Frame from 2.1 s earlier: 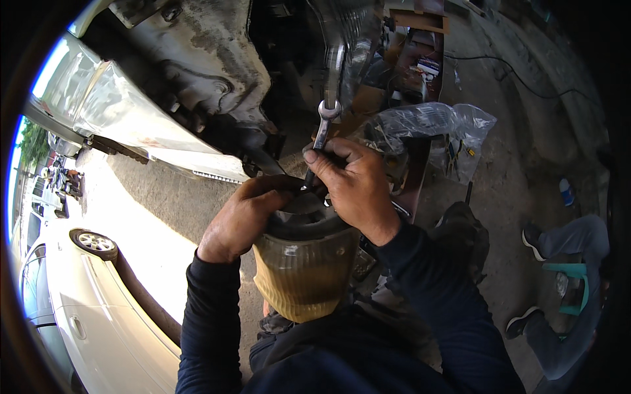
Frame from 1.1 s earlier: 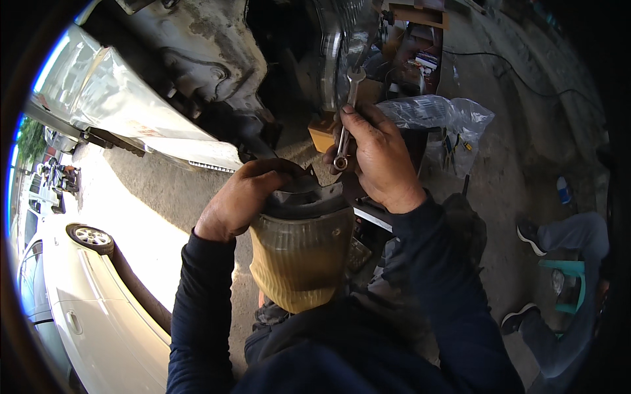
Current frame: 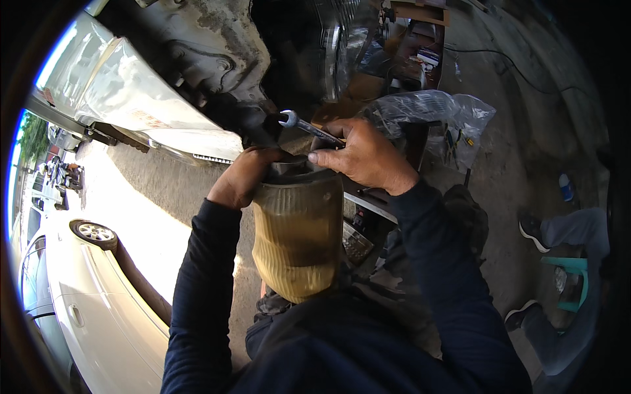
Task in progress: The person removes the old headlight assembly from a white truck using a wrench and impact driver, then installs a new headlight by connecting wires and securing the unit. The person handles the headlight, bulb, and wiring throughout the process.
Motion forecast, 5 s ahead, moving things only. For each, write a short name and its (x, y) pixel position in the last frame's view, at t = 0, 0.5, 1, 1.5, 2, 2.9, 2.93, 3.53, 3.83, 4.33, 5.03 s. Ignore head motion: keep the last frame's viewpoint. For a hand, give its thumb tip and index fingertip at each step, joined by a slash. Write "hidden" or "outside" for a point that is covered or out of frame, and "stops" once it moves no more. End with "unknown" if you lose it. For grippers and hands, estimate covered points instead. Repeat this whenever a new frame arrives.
silver combination wrench: (313, 130) (293, 176) (300, 154) (301, 148) (311, 139) (351, 146) (347, 157) (389, 94) (414, 99) (419, 112) (448, 111)
yellowed corner light assembly: (298, 232) (296, 234) (283, 241) (285, 240) (288, 236) (235, 251) (229, 254) (206, 226) (223, 224) (272, 177) hidden
dark metal mounting bracket: (289, 164) (285, 161) (269, 173) (272, 170) (274, 164) (337, 147) (333, 140) (216, 192) (264, 193) hidden hidden
left hand: (280, 163)/(296, 158) (269, 173)/(285, 156) (243, 170)/(255, 165) (226, 171)/(241, 169) (231, 173)/(233, 173) (335, 183)/(341, 161) (323, 174)/(324, 153) (205, 193)/(197, 191) (267, 199)/(258, 191) (317, 163)/(317, 154) (299, 187)/(295, 182)
right hand: (315, 159)/(320, 152) (319, 173)/(303, 164) (291, 170)/(301, 175) (299, 163)/(290, 175) (312, 148)/(307, 165) (326, 163)/(322, 150) (331, 156)/(326, 148) (383, 104)/(380, 118) (408, 113)/(404, 127) (414, 125)/(411, 137) (442, 120)/(430, 126)

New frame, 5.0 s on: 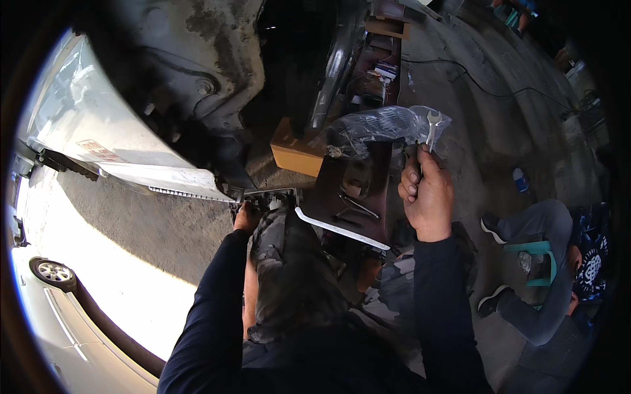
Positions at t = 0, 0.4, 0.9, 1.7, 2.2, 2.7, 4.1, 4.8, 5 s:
silver combination wrench: (431, 138) (447, 137) (426, 123) (379, 128) (357, 128) (380, 102) (410, 134) (406, 127) (411, 129)
clear corner light assembly: (380, 126) (380, 126) (380, 126) (380, 126) (380, 126) (357, 127) (360, 137) (357, 138) (359, 132)
clear plastic bag: (387, 124) (387, 124) (387, 124) (387, 124) (375, 120) (362, 122) (374, 134) (369, 133) (371, 128)
dark metal mounting bracket: hidden (187, 268) (250, 203) hidden hidden hidden hidden hidden hidden
left hand: (259, 212)/(254, 207) (183, 263)/(184, 262) (244, 209)/(237, 188) (305, 178)/(315, 172) (319, 186)/(325, 179) (319, 173)/(317, 169) (321, 143)/(328, 149) (317, 144)/(323, 147) (315, 138)/(324, 139)
right hand: (424, 147)/(412, 153) (437, 137)/(431, 140) (408, 126)/(405, 131) (370, 133)/(377, 142) (355, 137)/(363, 137) (372, 111)/(373, 119) (404, 134)/(402, 148) (399, 131)/(404, 140) (403, 135)/(409, 141)

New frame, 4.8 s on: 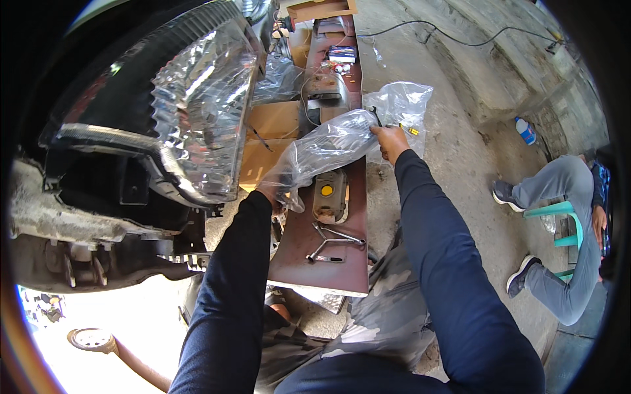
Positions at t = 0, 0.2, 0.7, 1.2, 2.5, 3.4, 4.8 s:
silver combination wrench: (377, 118) (383, 119) (400, 103) (464, 107) hidden (364, 373) (217, 277)
clear corner light assembly: (325, 148) (325, 141) (320, 162) (292, 253) (208, 326) (239, 364) (231, 344)
clear plastic bag: (333, 142) (333, 136) (335, 158) (392, 154) (280, 162) stops
left hand: (285, 167)/(293, 168) (279, 163)/(289, 161) (262, 189)/(276, 197) (187, 294)/(213, 270) (180, 384)/(169, 355) (153, 344)/(164, 326) (137, 294)/(137, 268)
right hand: (370, 125)/(379, 135) (376, 129)/(385, 134) (394, 108)/(399, 119) (451, 105)/(450, 114) (276, 238)/(273, 243) (332, 377)/(302, 361) (230, 293)/(228, 298)

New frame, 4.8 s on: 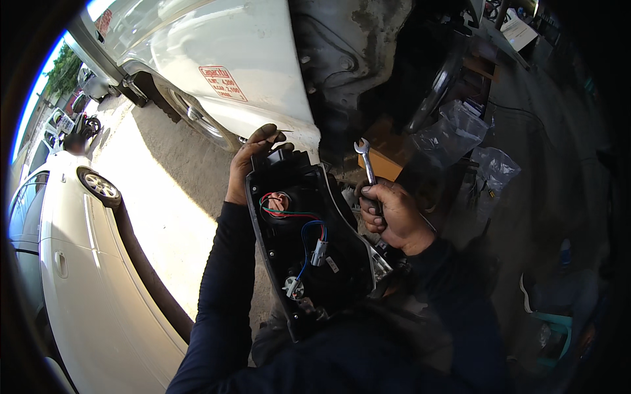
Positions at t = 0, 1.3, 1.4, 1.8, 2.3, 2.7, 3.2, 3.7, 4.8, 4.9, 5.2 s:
silver combination wrench: (369, 169) (368, 283) (386, 267) (511, 202) (530, 259) (536, 291) (538, 316) (483, 249) (479, 213) stops
clear corner light assembly: (308, 241) (305, 256) (315, 256) (382, 259) (477, 207) (487, 241) (480, 270) (467, 274) (471, 262) stops
left hand: (260, 143)/(274, 127) (242, 162)/(251, 152) (251, 160)/(260, 148) (279, 175)/(295, 163) (379, 171)/(397, 165) (427, 202)/(448, 210) (423, 228)/(439, 226) (429, 236)/(443, 221) (426, 260)/(433, 237) (425, 263)/(432, 240) (427, 265)/(433, 242)
right hand: (367, 188)/(362, 191) (365, 308)/(363, 266) (374, 305)/(373, 264) (477, 267)/(463, 234) (547, 255)/(536, 256) (526, 300)/(513, 302) (536, 317)/(525, 321) (480, 263)/(492, 247) (482, 226)/(489, 232) stops

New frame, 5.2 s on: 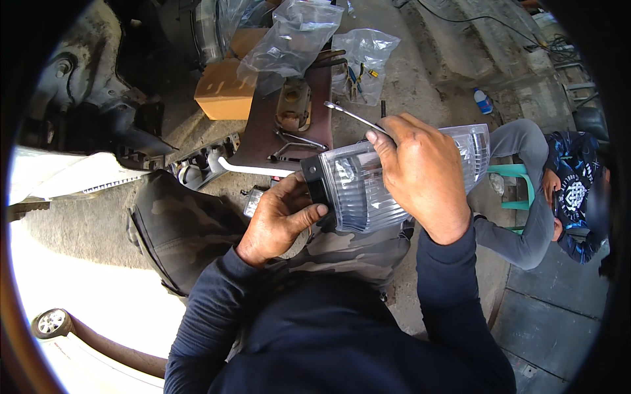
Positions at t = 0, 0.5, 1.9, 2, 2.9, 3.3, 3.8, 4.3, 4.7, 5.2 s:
silver combination wrench: (361, 119) (360, 118) (392, 153) (412, 185) (343, 279) stops
clear corner light assembly: (383, 181) (379, 180) (413, 172) (405, 177) (413, 188) (410, 176) (408, 169) (409, 170) (391, 184) (393, 183)
left hand: (327, 208)/(322, 173) (332, 209)/(326, 173) (336, 215)/(327, 174) (336, 216)/(328, 176) (334, 220)/(329, 179) (337, 217)/(331, 177) (341, 215)/(334, 179) (346, 217)/(336, 180) (349, 215)/(339, 176) (351, 222)/(339, 180)
right hand: (377, 136)/(388, 138) (374, 131)/(387, 137) (374, 206)/(369, 178) (380, 243)/(378, 224) (401, 275)/(403, 266) (358, 222)/(342, 206) (345, 225)/(340, 208) (349, 213)/(339, 200) (380, 189)/(383, 177) (398, 190)/(406, 178)

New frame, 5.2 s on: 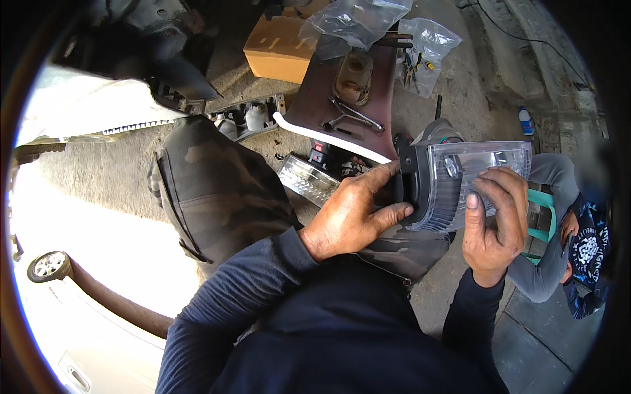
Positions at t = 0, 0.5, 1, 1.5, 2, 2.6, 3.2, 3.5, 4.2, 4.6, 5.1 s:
clear corner light assembly: (458, 184) (470, 211) (461, 203) (461, 206) (449, 229) (399, 241) (467, 159) (475, 163) (482, 169) (420, 222) (444, 212)
dark metal mounting bracket: hidden (403, 187) (381, 187) (373, 183) hidden hidden hidden hidden hidden hidden hidden
small brass-colored bolt: hidden hidden (508, 131) (494, 131) hidden hidden hidden hidden hidden hidden (374, 231)
left hand: (404, 213)/(399, 166) (396, 239)/(404, 194) (402, 222)/(400, 181) (394, 231)/(393, 189) (387, 264)/(386, 219) (389, 266)/(387, 230) (372, 243)/(375, 220) (374, 247)/(376, 224) (377, 247)/(378, 227) (376, 239)/(369, 203) (375, 244)/(372, 204)
right hand: (465, 193)/(477, 184) (520, 176)/(514, 176) (502, 132)/(509, 159) (497, 127)/(506, 156) (476, 143)/(489, 157) (274, 167)/(274, 161) (279, 169)/(277, 154) (281, 164)/(281, 150) (263, 158)/(266, 158) (243, 169)/(238, 158) (385, 246)/(377, 226)

